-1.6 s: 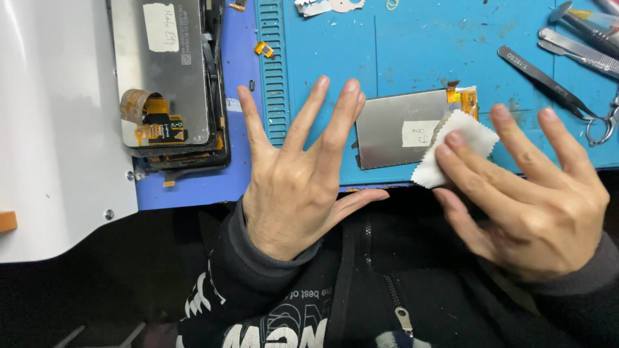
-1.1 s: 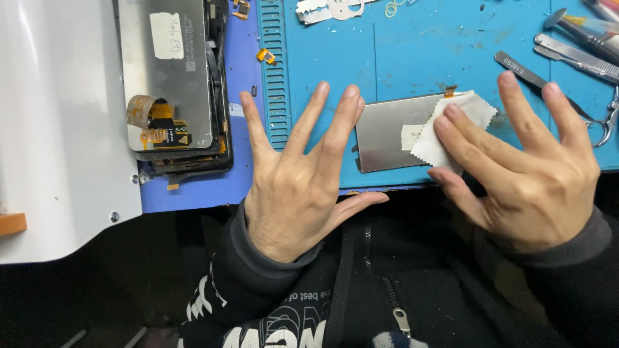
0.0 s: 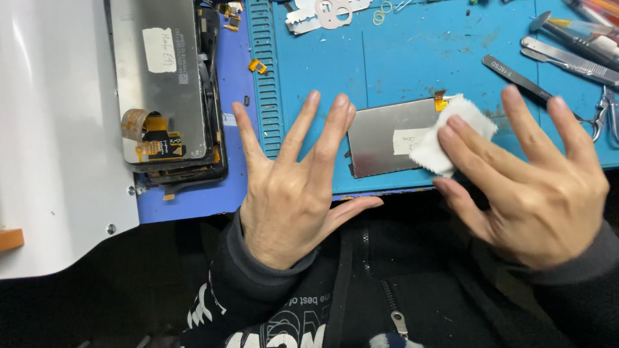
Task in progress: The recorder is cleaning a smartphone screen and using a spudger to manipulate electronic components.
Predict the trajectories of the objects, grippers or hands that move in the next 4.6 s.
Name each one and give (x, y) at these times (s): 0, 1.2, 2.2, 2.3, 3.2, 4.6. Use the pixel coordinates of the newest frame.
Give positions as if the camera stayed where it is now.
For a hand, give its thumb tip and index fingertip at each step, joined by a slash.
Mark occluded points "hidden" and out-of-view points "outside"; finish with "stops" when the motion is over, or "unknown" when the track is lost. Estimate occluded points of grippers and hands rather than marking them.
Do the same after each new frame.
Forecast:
white cleaning cloth: (453, 134) (414, 125) (436, 127) (439, 125) (427, 117) (387, 114)
left hand: (381, 207)/(343, 110) (375, 209)/(338, 110) (375, 212)/(335, 108) (375, 214)/(336, 108) (377, 209)/(338, 99) (364, 209)/(336, 115)
right hand: (443, 185)/(442, 139) (427, 166)/(413, 122) (446, 153)/(417, 120) (454, 153)/(427, 118) (432, 168)/(411, 110) (418, 161)/(400, 117)

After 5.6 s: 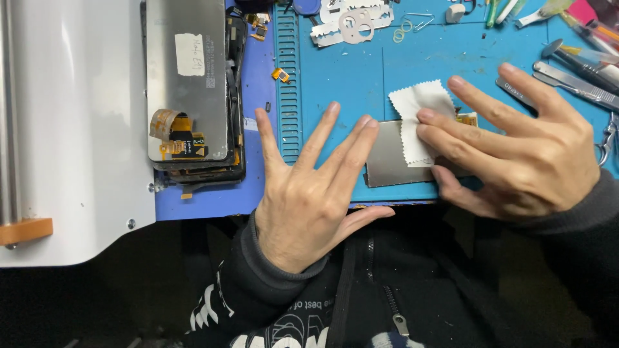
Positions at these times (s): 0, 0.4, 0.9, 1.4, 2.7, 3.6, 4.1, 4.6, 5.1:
white cleaning cloth: (423, 122) (425, 126) (427, 129) (371, 143) (436, 130) (465, 162) (483, 171) (480, 136) (477, 172)
left hand: (389, 218)/(369, 122) (389, 219)/(365, 122) (387, 221)/(364, 123) (383, 224)/(361, 124) (391, 225)/(365, 128) (398, 226)/(373, 129) (401, 225)/(381, 129) stops
right hand: (457, 166)/(437, 130) (456, 169)/(433, 134) (450, 173)/(424, 131) (391, 200)/(371, 152) (436, 180)/(428, 138) (475, 213)/(466, 171) (481, 219)/(479, 174) (478, 197)/(483, 147) (468, 214)/(465, 165)

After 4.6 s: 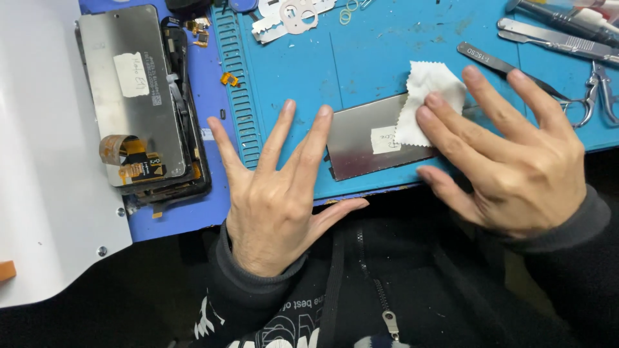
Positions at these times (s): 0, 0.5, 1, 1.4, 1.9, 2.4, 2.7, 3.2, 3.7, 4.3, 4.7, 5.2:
white cleaning cloth: (429, 103) (432, 141) (416, 122) (414, 146) (411, 137) (417, 121) (415, 126) (421, 122) (443, 124) (432, 141) (409, 142) (420, 135)
right hand: (439, 167)/(433, 115) (431, 186)/(418, 137) (416, 172)/(411, 119) (423, 194)/(409, 150) (418, 171)/(411, 122) (424, 201)/(400, 166) (434, 173)/(409, 138) (436, 178)/(410, 145) (456, 175)/(441, 133) (450, 185)/(417, 152) (436, 187)/(402, 156) (455, 184)/(414, 151)

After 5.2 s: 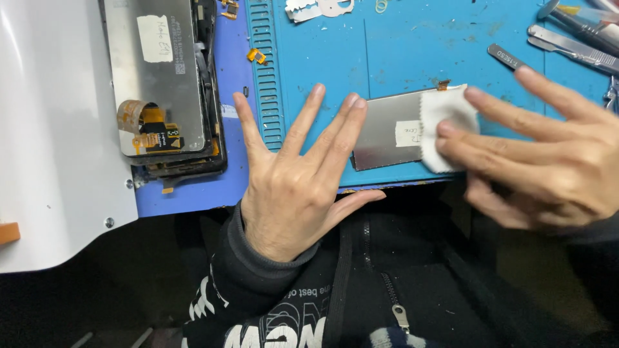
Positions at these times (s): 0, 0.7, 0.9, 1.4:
white cleaning cloth: (449, 129) (438, 135) (417, 137) (443, 136)
right hand: (479, 181)/(442, 145) (471, 184)/(434, 148) (459, 184)/(423, 149) (465, 188)/(434, 146)

